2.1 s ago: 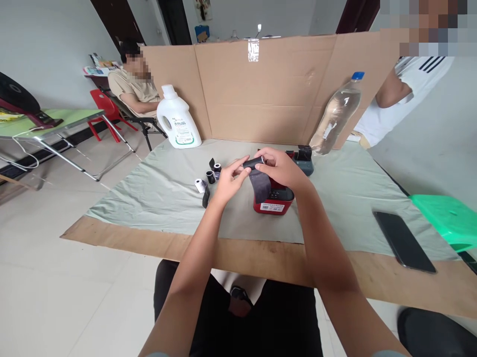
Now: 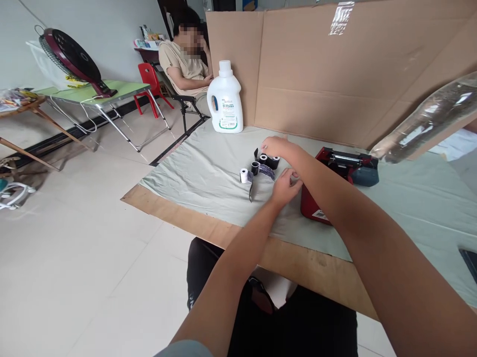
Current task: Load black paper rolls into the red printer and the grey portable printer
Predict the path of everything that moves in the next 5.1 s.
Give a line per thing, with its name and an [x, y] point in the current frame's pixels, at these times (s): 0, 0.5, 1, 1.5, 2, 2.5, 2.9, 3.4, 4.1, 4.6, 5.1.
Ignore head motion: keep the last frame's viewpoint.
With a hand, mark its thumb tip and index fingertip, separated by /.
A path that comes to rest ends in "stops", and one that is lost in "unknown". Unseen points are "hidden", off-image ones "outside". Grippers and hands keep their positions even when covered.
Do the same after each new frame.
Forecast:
red printer with black lid: [322, 193] [322, 193] [322, 193] [322, 193] [322, 193] [322, 193] [330, 202] [329, 202] [333, 202] [330, 198] [328, 198]
black paper roll: [264, 160] [260, 157] [295, 159] [335, 184] [336, 186] [336, 191] [344, 192] hidden hidden hidden hidden
left hand: [300, 181]/[298, 179] [302, 185]/[300, 185] [290, 162]/[295, 173] [327, 187]/[317, 180] [331, 207]/[328, 190] [325, 196]/[326, 195] [331, 203]/[335, 205] [338, 211]/[343, 203] [339, 217]/[340, 215] [330, 198]/[332, 193] [332, 190]/[332, 185]
right hand: [265, 153]/[262, 151] [265, 161]/[262, 160] [305, 169]/[295, 161] [338, 188]/[319, 181] [342, 188]/[329, 187] [344, 188]/[331, 189] [375, 160]/[364, 153] [362, 161]/[350, 155] [365, 160]/[356, 154] [356, 193]/[354, 181] [353, 192]/[352, 182]

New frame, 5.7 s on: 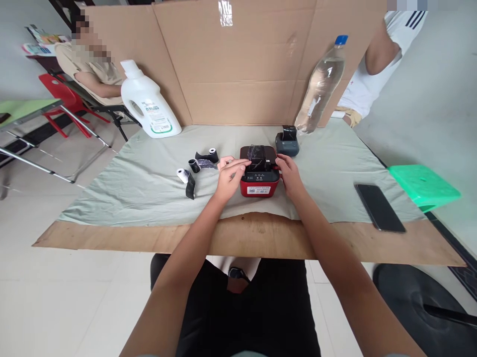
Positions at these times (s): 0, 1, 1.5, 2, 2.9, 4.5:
red printer with black lid: [259, 174] [259, 174] [257, 140] [252, 138] stops
grey portable printer: [287, 144] [287, 144] [287, 144] [286, 138] [266, 177] [267, 178]
right hand: [276, 159]/[275, 155] [261, 186]/[270, 163] [256, 154]/[264, 136] [271, 146]/[277, 133] [260, 189]/[279, 170] [260, 185]/[280, 169]

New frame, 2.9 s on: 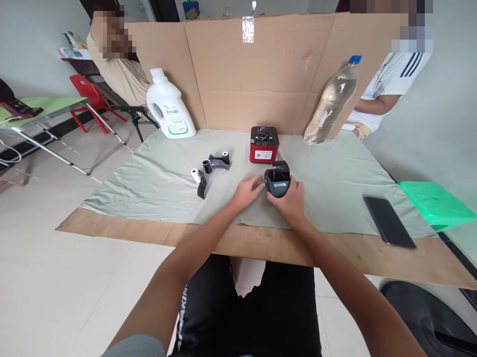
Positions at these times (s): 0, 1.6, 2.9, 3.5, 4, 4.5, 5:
black paper roll: hidden hidden [276, 177] [276, 177] [277, 175] [258, 169] [253, 165]
left hand: [263, 186]/[266, 180] [257, 189]/[271, 184] [268, 197]/[285, 181] [267, 196]/[284, 183] [258, 186]/[267, 177] [253, 170]/[255, 169] [254, 171]/[249, 160]
right hand: [269, 193]/[288, 177] [270, 190]/[289, 176] [284, 167]/[277, 169] [284, 175]/[277, 175] [285, 177]/[280, 173] [261, 175]/[259, 170] [253, 168]/[252, 163]

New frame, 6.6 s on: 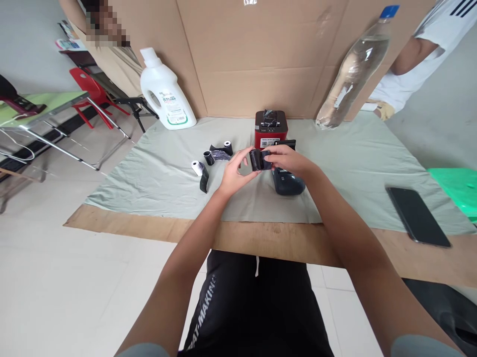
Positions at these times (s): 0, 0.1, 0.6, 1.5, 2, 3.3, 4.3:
black paper roll: [257, 160] [257, 159] [260, 164] [252, 163] [256, 161] [252, 166] [241, 122]
left hand: [261, 171]/[254, 147] [262, 171]/[252, 147] [262, 175]/[261, 154] [256, 174]/[253, 156] [261, 172]/[256, 153] [253, 174]/[254, 160] [255, 169]/[243, 151]
right hand: [262, 161]/[260, 161] [263, 159]/[265, 162] [264, 160]/[262, 162] [260, 162]/[253, 154] [267, 158]/[261, 152] [256, 164]/[251, 156] [239, 129]/[238, 121]

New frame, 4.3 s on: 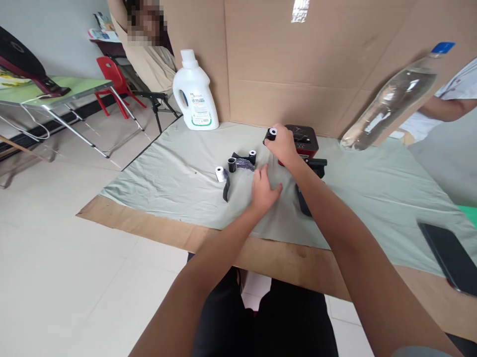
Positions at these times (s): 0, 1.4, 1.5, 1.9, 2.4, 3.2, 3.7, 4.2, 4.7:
grey portable printer: [311, 192] [311, 192] [311, 192] [311, 192] [311, 192] [322, 201] [322, 204] [317, 201] hidden
black paper roll: [253, 158] [320, 157] [327, 172] [315, 183] [311, 188] hidden hidden hidden hidden
black paper roll: [272, 135] [259, 147] stops
left hand: [280, 184]/[269, 164] [286, 187]/[283, 174] [293, 195]/[295, 175] [311, 215]/[312, 207] [310, 204]/[313, 206] [314, 209]/[318, 210] [296, 200]/[307, 179] [295, 200]/[293, 183] [309, 221]/[313, 204]
right hand: [268, 142]/[267, 134] [321, 161]/[319, 153] [334, 174]/[328, 167] [318, 180]/[312, 181] [314, 185]/[309, 187] [323, 194]/[314, 190] [318, 192]/[323, 181] [315, 212]/[323, 193] unknown

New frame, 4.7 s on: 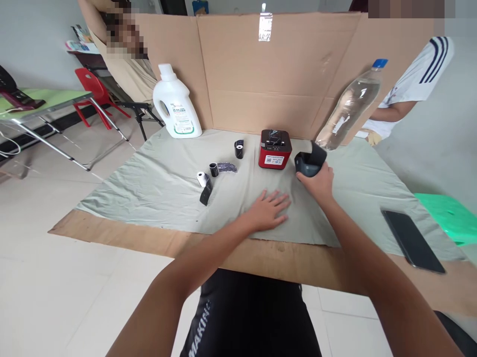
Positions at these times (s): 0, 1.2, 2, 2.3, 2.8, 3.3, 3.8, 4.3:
red printer with black lid: [275, 149] [280, 156] [279, 182] [280, 183] [280, 185] [278, 186] [279, 188] [282, 188]
left hand: [287, 217]/[291, 201] [265, 163]/[261, 143] [262, 194]/[251, 170] [264, 199]/[254, 174] [257, 194]/[256, 177] [254, 192]/[259, 180] [251, 197]/[254, 180] [252, 196]/[252, 178]

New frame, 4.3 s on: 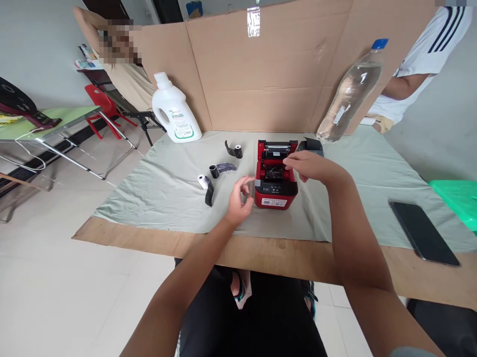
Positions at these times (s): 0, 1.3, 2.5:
black paper roll: [274, 173] [273, 176] [244, 176]
left hand: [251, 195]/[249, 177] [259, 204]/[268, 193] [236, 180]/[238, 174]
right hand: [279, 161]/[289, 170] [279, 181]/[271, 178] [248, 181]/[243, 176]

